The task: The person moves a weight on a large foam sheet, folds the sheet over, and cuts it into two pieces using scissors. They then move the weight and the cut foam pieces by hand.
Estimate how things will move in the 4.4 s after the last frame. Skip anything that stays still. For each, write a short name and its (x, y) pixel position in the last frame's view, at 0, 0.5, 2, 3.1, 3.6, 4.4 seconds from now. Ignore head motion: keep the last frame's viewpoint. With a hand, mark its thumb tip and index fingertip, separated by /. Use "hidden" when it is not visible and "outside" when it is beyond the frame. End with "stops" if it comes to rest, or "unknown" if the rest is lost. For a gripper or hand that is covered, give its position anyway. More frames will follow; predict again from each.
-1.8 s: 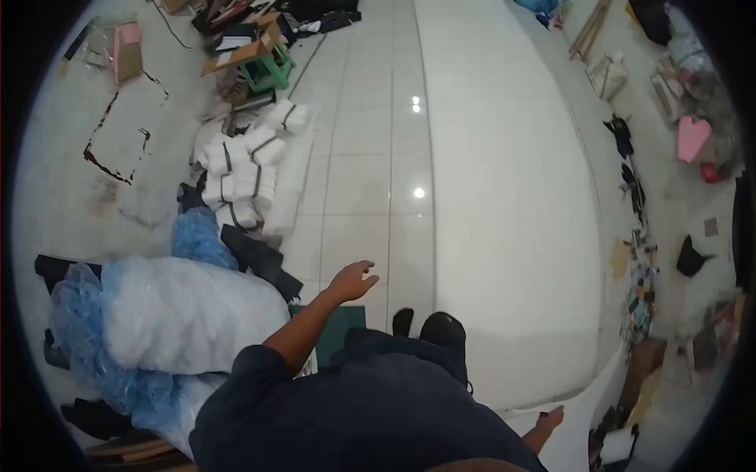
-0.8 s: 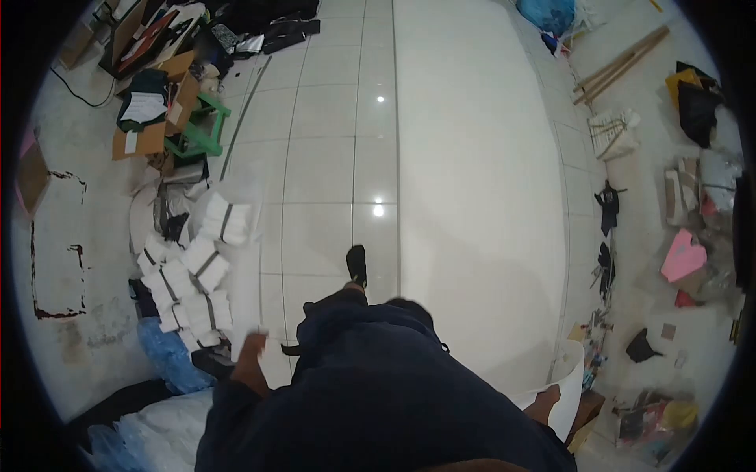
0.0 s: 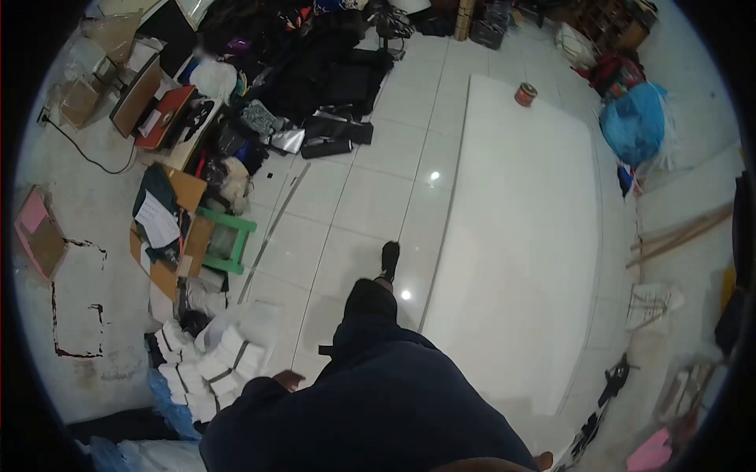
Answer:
long white foam sheet: (537, 431) (543, 323) (597, 75) (572, 73) (554, 83) (543, 109)
left hand: (304, 367)/(302, 369) (386, 66)/(383, 69) (508, 10)/(508, 11) (565, 69)/(563, 72) (572, 96)/(571, 103) (557, 108)/(555, 109)
right hand: (547, 444)/(544, 443) (589, 325)/(587, 333) (590, 77)/(591, 82) (533, 58)/(533, 61) (516, 68)/(517, 69) (532, 88)/(527, 90)

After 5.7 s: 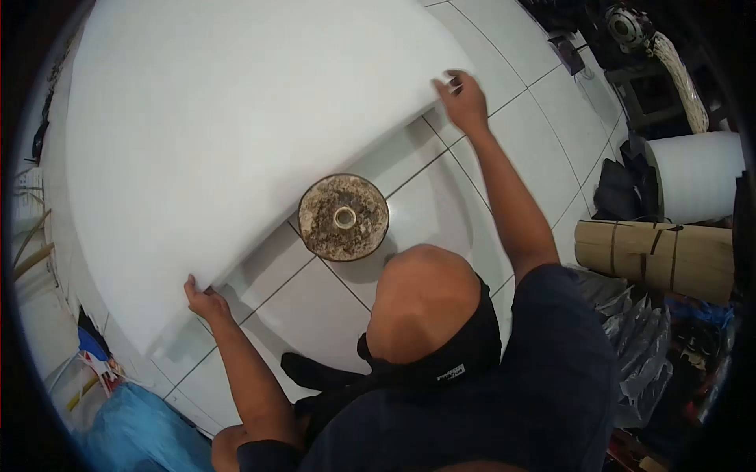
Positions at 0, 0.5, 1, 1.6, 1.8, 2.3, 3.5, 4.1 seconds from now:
long white foam sheet: (242, 118) (238, 96) (193, 192) (209, 189) (181, 211) stops
round rusty red tin can weight: (343, 217) (343, 217) (343, 217) (343, 217) (343, 217) (339, 226) (242, 125) (242, 125)
left hand: (189, 275)/(192, 273) (183, 278)/(187, 271) (146, 323)/(147, 338) (245, 256)/(216, 228) (245, 255)/(220, 231) (241, 252)/(217, 233) (192, 464)/(187, 429) unknown
right hand: (429, 88)/(447, 76) (438, 59)/(463, 59) (440, 60)/(466, 54) (439, 55)/(465, 44) (379, 117)/(385, 92) (328, 238)/(338, 223) (599, 318)/(601, 279) unknown

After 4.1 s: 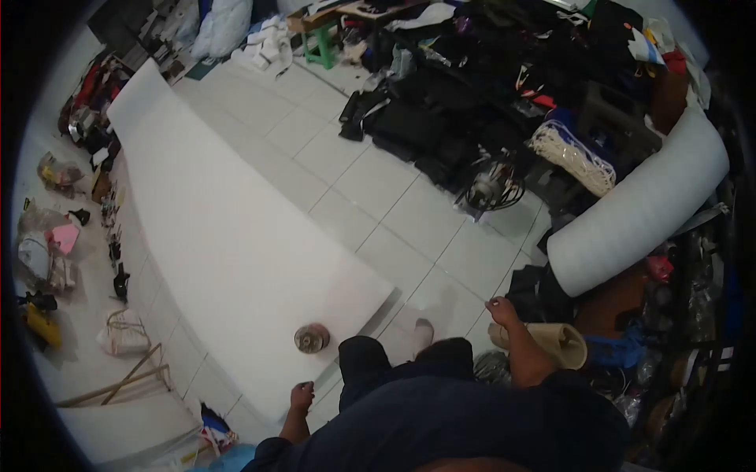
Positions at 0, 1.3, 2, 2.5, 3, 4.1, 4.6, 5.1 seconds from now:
left hand: (312, 385)/(313, 389) (266, 139)/(266, 146) (210, 63)/(210, 69) (214, 80)/(213, 84) (175, 58)/(175, 62) (161, 53)/(161, 56) (171, 62)/(173, 62) (152, 65)/(153, 67)
right hand: (486, 305)/(491, 304) (357, 39)/(362, 41) (298, 59)/(302, 61) (233, 19)/(235, 20) (233, 40)/(235, 41) (206, 32)/(209, 32) (175, 37)/(176, 37) (158, 57)/(159, 58)

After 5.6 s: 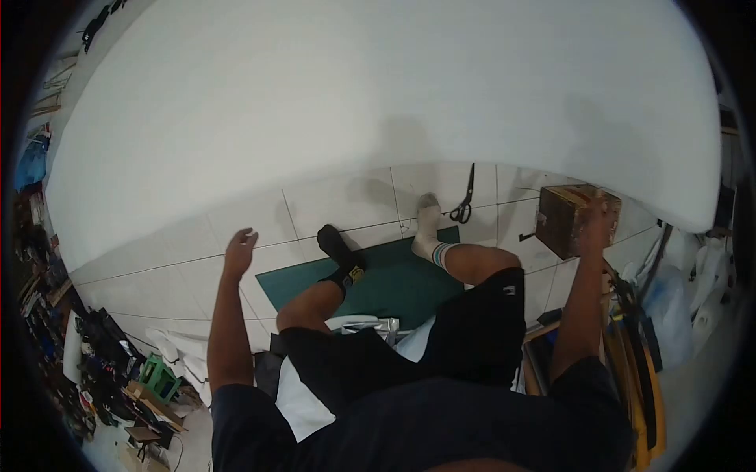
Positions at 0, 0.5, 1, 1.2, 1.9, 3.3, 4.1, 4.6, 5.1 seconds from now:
long white foam sheet: (307, 94) (307, 94) (317, 100) (311, 92) (297, 109) (294, 121) (294, 120) (287, 125) (305, 126)
left hand: (255, 236)/(249, 231) (250, 191)/(249, 199) (239, 189)/(241, 185) (241, 187)/(244, 182) (246, 176)/(247, 178) (247, 175)/(257, 171) stops
right hand: (599, 192)/(599, 198) (566, 161)/(574, 162) (515, 136)/(513, 141) (471, 138)/(470, 145) (464, 126)/(462, 124) (377, 144)/(384, 138) (381, 148)/(388, 145) (378, 150)/(384, 150) (384, 151)/(386, 153)

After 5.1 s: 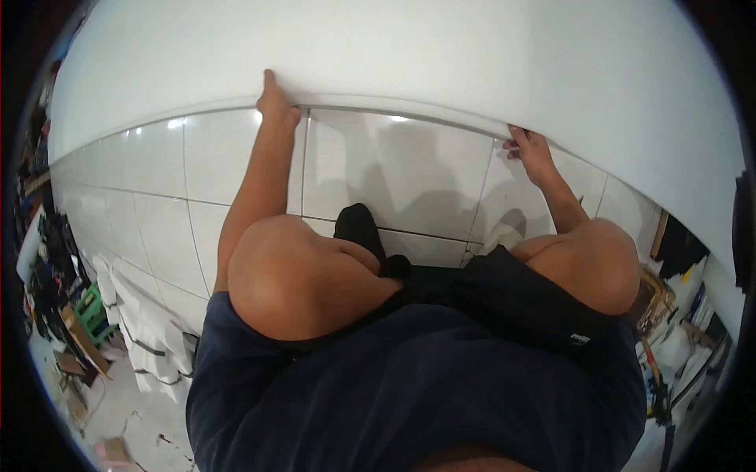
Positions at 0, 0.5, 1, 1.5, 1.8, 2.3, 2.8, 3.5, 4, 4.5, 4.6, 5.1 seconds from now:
long white foam sheet: (384, 50) (407, 44) (362, 31) outside outside outside (545, 23) outside (499, 32) stops
large black scissors: hidden hidden hidden hidden (596, 233) (596, 233) (596, 233) (596, 233) (596, 233) (596, 233) (583, 226) (571, 199)
left hand: (271, 67)/(281, 78) (278, 64)/(284, 72) (284, 75)/(266, 93) (307, 71)/(261, 53) (369, 54)/(346, 9) (485, 87)/(477, 38) (484, 87)/(477, 40) (487, 89)/(478, 39) (499, 123)/(506, 78) (497, 140)/(510, 87) (498, 138)/(511, 88) (495, 137)/(514, 108)
right hand: (512, 126)/(507, 132) (547, 139)/(546, 122) (537, 154)/(540, 133) (501, 139)/(495, 115) (499, 139)/(499, 115) (627, 163)/(645, 170) (650, 199)/(646, 208) (644, 188)/(648, 201) (537, 256)/(545, 248) (551, 256)/(551, 259) (544, 258)/(546, 262) (548, 247)/(535, 253)

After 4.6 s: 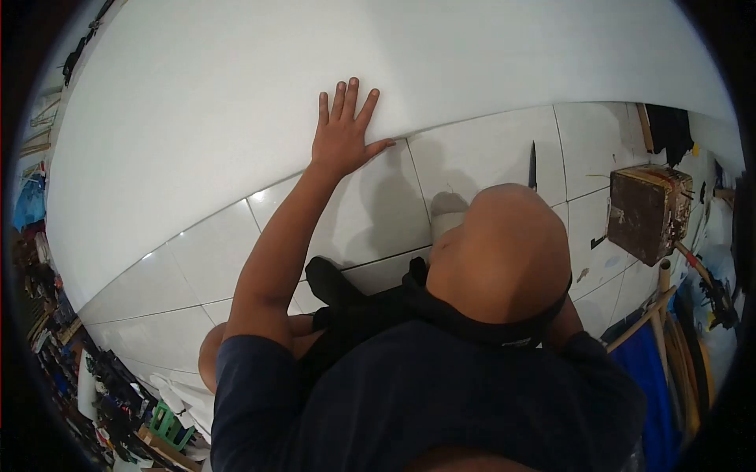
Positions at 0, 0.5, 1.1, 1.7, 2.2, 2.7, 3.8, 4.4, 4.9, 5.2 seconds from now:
large black scissors: (533, 171) (443, 175) (436, 169) (429, 155) (411, 124) (398, 83) (380, 18) outside outside outside
left hand: (392, 141)/(375, 90) (389, 141)/(387, 106) (398, 141)/(389, 113) (391, 141)/(390, 128) (384, 139)/(382, 129) (376, 140)/(374, 126) (371, 141)/(372, 119) (415, 138)/(403, 91) (412, 109)/(394, 64) (347, 3)/outside
right hand: (520, 219)/(528, 220) (484, 220)/(483, 228) (465, 222)/(466, 233) (451, 204)/(455, 220) (402, 141)/(414, 162) (393, 94)/(403, 123) (362, 13)/(379, 44) outside/(364, 16) outside outside

